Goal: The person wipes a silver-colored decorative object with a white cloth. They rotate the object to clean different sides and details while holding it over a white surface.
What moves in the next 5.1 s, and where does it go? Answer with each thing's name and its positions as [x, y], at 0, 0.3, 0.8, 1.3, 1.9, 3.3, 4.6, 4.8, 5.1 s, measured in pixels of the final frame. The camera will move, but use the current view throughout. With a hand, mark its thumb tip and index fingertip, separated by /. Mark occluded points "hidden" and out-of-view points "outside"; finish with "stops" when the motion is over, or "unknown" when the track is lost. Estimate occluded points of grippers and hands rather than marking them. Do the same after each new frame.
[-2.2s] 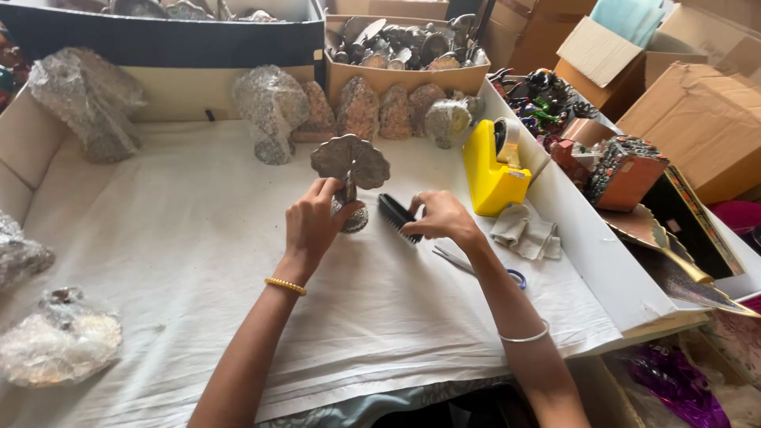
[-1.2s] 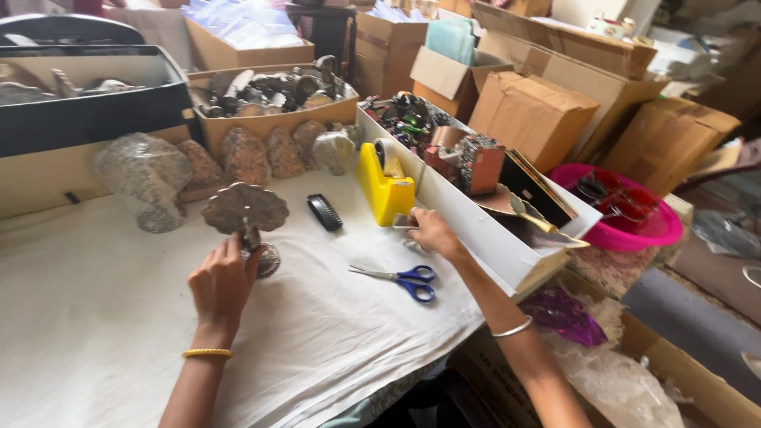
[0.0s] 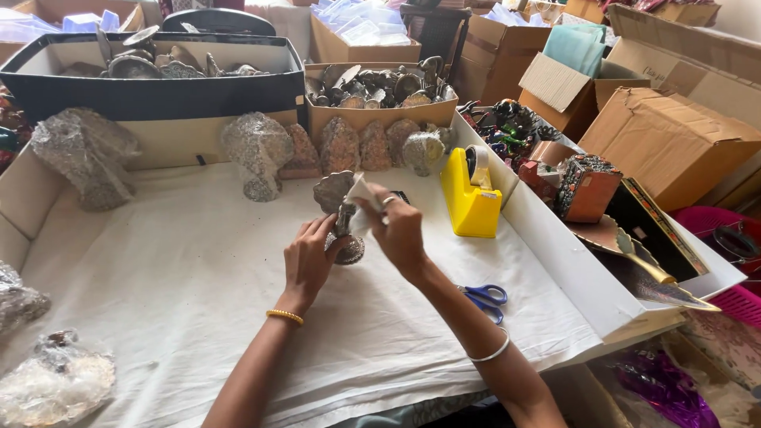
white wiping cloth: [363, 204] [348, 217] [339, 206] [351, 209] [353, 207] [349, 222] [365, 191] [369, 215] [366, 220]
left hand: [348, 238]/[335, 214] [344, 240]/[336, 225] [346, 238]/[340, 222] [352, 236]/[342, 220] [349, 238]/[338, 224] [314, 221]/[310, 215] stops
right hand: [357, 204]/[364, 188] [350, 212]/[343, 189] [344, 223]/[337, 199] [356, 223]/[344, 201] [353, 220]/[344, 195] [344, 227]/[336, 217] [369, 200]/[375, 186] [342, 233]/[335, 228] [340, 233]/[335, 221]

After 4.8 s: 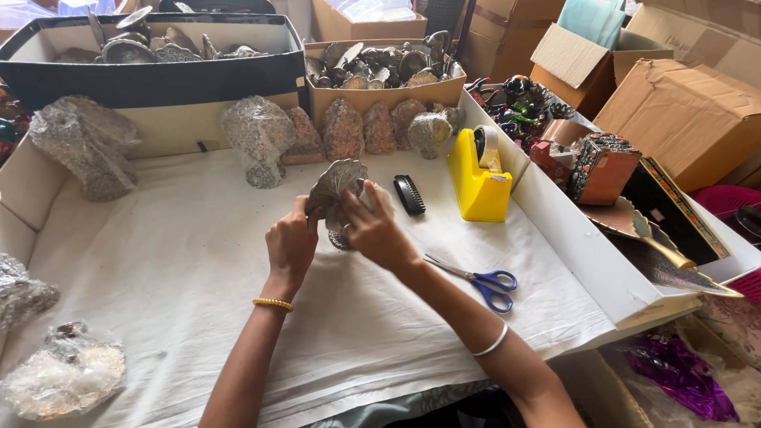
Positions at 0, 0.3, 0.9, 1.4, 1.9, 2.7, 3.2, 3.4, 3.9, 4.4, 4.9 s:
white wiping cloth: [373, 202] [372, 206] [379, 208] [375, 201] [359, 217] [364, 201] [367, 205] [387, 191] [367, 205] [368, 211] [375, 208]
left hand: [319, 208]/[309, 205] [319, 207]/[312, 207] [322, 211]/[312, 206] [322, 216]/[311, 207] [326, 216]/[313, 205] [320, 213]/[305, 210] [327, 211]/[314, 211] [327, 211]/[313, 213] [350, 211]/[309, 171] [351, 170]/[323, 134] [322, 214]/[309, 185]
right hand: [347, 221]/[340, 215] [346, 221]/[340, 208] [345, 217]/[343, 194] [346, 217]/[340, 210] [374, 191]/[375, 212] [351, 221]/[360, 202] [360, 216]/[368, 199] [382, 200]/[388, 170] [359, 231]/[355, 214] [354, 235]/[353, 209] [359, 227]/[363, 210]

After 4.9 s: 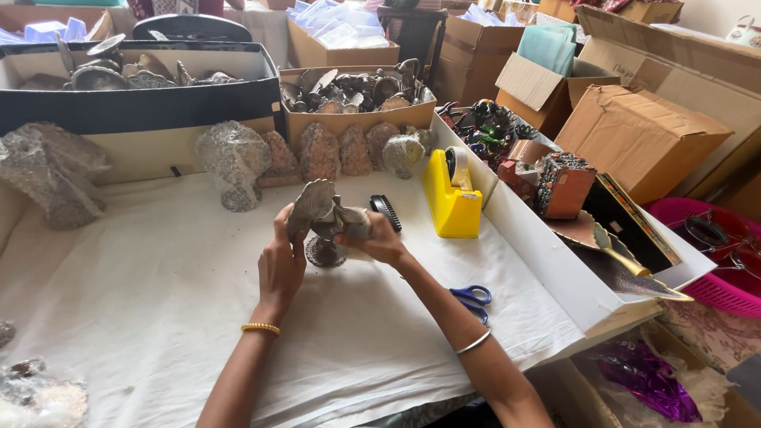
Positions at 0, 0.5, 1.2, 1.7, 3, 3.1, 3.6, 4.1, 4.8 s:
silver peacock figurine: [319, 219] [323, 221] [326, 225] [324, 225] [321, 224] [321, 224] [318, 222] [333, 225] [330, 225]
white wiping cloth: [352, 225] [343, 226] [341, 226] [364, 215] [350, 240] [356, 241] [348, 251] [360, 222] [348, 224]
left hand: [299, 231]/[285, 203] [302, 234]/[292, 218] [303, 235]/[298, 218] [303, 235]/[294, 221] [303, 239]/[295, 223] [302, 237]/[291, 222] [304, 237]/[292, 222] [323, 246]/[308, 213] [335, 253]/[303, 209]
right hand: [336, 243]/[340, 227] [335, 245]/[330, 230] [336, 252]/[334, 237] [351, 242]/[356, 225] [347, 238]/[342, 237] [344, 239]/[339, 234] [335, 242]/[336, 242] [347, 225]/[356, 200] [353, 229]/[358, 220]

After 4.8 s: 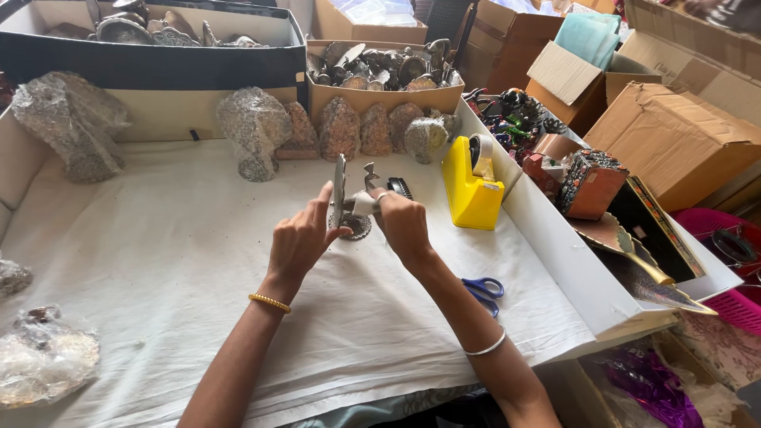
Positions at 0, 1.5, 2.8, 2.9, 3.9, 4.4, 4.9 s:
white wiping cloth: [366, 203] [371, 204] [367, 202] [367, 202] [357, 225] [369, 210] [366, 222]
left hand: [352, 231]/[324, 184] [340, 222]/[329, 201] [326, 214]/[315, 220] [327, 214]/[314, 224] [320, 212]/[316, 208] [322, 212]/[311, 220] [323, 214]/[316, 216]
right hand: [371, 208]/[377, 200] [399, 181]/[369, 178] [351, 204]/[351, 200] [346, 208]/[356, 209] [342, 226]/[340, 215] [352, 217]/[376, 198] [347, 225]/[343, 217]

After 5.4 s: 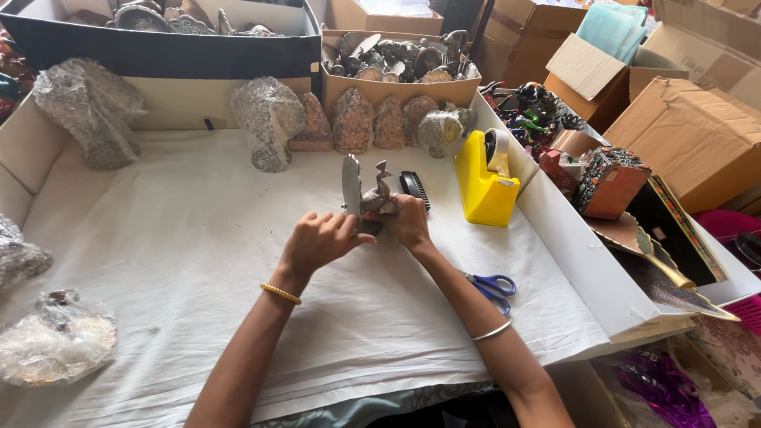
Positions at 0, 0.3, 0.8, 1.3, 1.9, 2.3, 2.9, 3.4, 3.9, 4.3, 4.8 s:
silver peacock figurine: [365, 199] [367, 199] [353, 197] [354, 197] [354, 197] [344, 195] [346, 197] [343, 199] [338, 205] [348, 201] [347, 196]
white wiping cloth: [384, 206] [377, 217] [359, 219] [363, 218] [377, 208] [367, 220] [379, 217] [374, 225] [361, 229] stops
left hand: [369, 239]/[344, 228] [364, 242]/[370, 193] [352, 213]/[341, 173] [340, 202]/[325, 171] [336, 203]/[327, 168] [323, 194]/[323, 177] [324, 192]/[320, 182] [318, 197]/[310, 183] [309, 195]/[304, 177] [339, 206]/[305, 181] [350, 213]/[335, 185]
right hand: [366, 216]/[377, 202] [363, 219]/[368, 216] [348, 227]/[356, 220] [349, 213]/[366, 213] [382, 195]/[387, 194] [343, 250]/[364, 239] [336, 258]/[370, 211] [342, 258]/[363, 238] [328, 267]/[347, 240] [328, 258]/[349, 230] [328, 255]/[344, 231]

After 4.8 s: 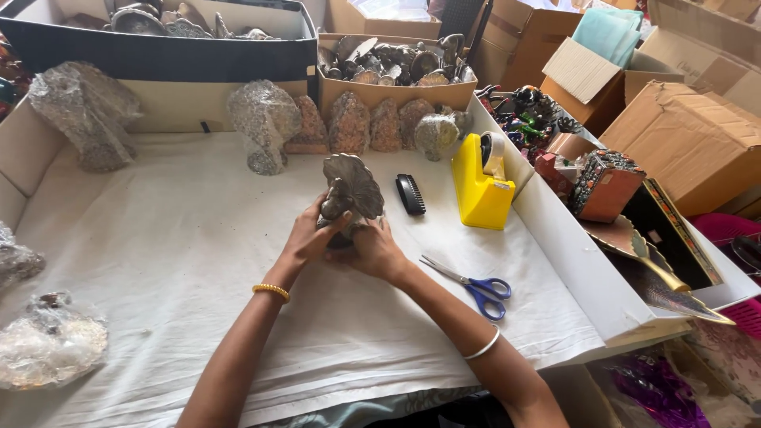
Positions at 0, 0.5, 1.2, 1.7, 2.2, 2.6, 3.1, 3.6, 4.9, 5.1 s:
silver peacock figurine: [347, 200] [340, 201] [349, 203] [351, 208] [350, 207] [339, 202] [343, 207] [340, 200] [331, 200] [328, 199]
white wiping cloth: [360, 231] [363, 233] [375, 226] [374, 232] [380, 222] [362, 228] [382, 222] hidden [370, 232] [368, 229]
left hand: [350, 216]/[335, 189] [337, 208]/[318, 186] [336, 202]/[328, 177] [335, 213]/[332, 183] [358, 206]/[327, 167] [332, 193]/[324, 178] [335, 192]/[313, 168] [365, 209]/[311, 159] [312, 189]/[309, 178] [311, 187]/[306, 175]
right hand: [329, 258]/[345, 234] [317, 277]/[347, 256] [327, 262]/[354, 226] [328, 272]/[347, 230] [330, 258]/[346, 230] [323, 265]/[346, 219] [332, 259]/[347, 242] [336, 256]/[346, 211] [326, 275]/[353, 222] [322, 277]/[350, 222]

